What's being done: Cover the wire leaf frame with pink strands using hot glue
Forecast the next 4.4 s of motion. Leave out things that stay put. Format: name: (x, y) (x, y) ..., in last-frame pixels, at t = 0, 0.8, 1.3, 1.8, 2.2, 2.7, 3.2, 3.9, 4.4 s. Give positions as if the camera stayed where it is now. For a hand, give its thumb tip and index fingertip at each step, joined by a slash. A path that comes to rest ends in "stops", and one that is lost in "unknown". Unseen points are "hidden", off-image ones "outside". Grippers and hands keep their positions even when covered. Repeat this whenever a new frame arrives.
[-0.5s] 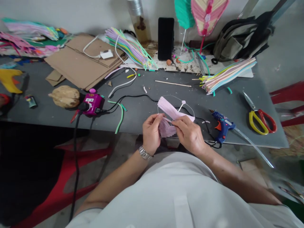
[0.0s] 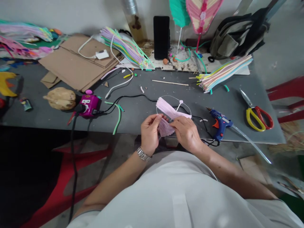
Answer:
wire leaf frame with pink strands: (171, 118) (168, 118) (170, 120) (169, 120) (170, 116) (175, 112) (177, 117) (172, 118) (170, 118)
single pink strand: (171, 125) (170, 124) (171, 125) (170, 126) (179, 122) (180, 120) (180, 123) (175, 124) (173, 125)
left hand: (162, 115)/(161, 116) (161, 115)/(160, 116) (166, 118)/(163, 116) (164, 118)/(161, 116) (159, 113)/(157, 112) (165, 112)/(161, 111) (169, 120)/(168, 118) (171, 124)/(168, 126) (170, 125)/(167, 127)
right hand: (176, 125)/(169, 127) (171, 123)/(167, 128) (174, 123)/(169, 127) (173, 125)/(168, 128) (181, 127)/(177, 127) (179, 119)/(176, 120) (178, 123)/(180, 125) (176, 124)/(176, 127) (174, 125)/(176, 127)

